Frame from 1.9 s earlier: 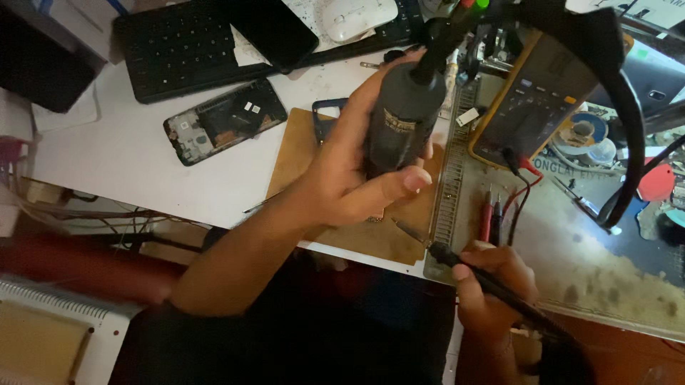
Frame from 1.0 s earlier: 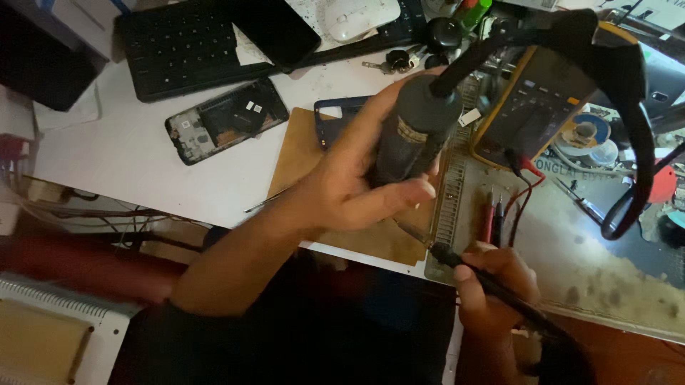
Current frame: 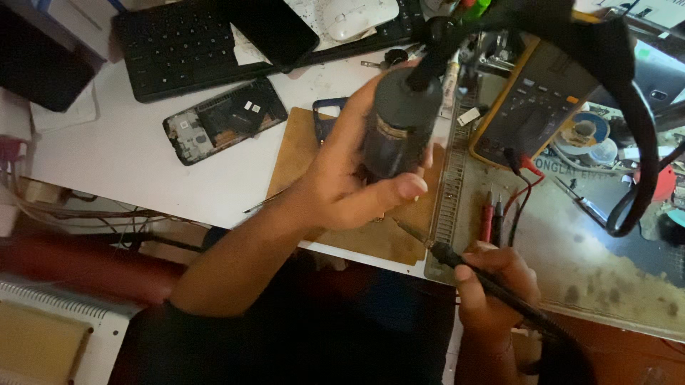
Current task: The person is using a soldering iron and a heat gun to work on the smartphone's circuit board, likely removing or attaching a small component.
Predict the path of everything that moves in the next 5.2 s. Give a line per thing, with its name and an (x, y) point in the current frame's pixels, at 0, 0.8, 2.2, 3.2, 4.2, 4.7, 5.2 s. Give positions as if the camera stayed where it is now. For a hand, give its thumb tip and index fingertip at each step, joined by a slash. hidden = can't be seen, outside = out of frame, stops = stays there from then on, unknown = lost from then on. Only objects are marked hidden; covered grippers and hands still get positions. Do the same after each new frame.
black heat gun: (399, 124) (409, 124) (405, 117) (405, 115) (458, 141) hidden hidden
black soldering iron: (463, 268) (464, 269) (462, 268) (463, 268) (475, 271) (450, 270) (478, 311)
left hand: (421, 189)/(412, 77) (421, 192)/(423, 85) (424, 183)/(413, 69) (425, 186)/(418, 75) (469, 204)/(470, 86) unknown
right hand: (463, 272)/(469, 269) (464, 273)/(470, 268) (462, 273)/(468, 268) (462, 272)/(469, 268) (469, 270)/(474, 269) (432, 278)/(436, 267) (462, 316)/(466, 307)

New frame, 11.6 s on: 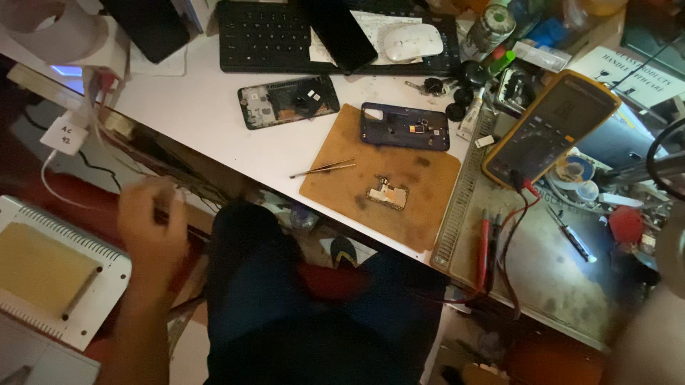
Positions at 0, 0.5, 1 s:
left hand: (175, 202)/(172, 194) (160, 29)/(99, 5) outside
right hand: (683, 195)/(676, 178) (679, 231)/(677, 238) (637, 314)/(641, 306)

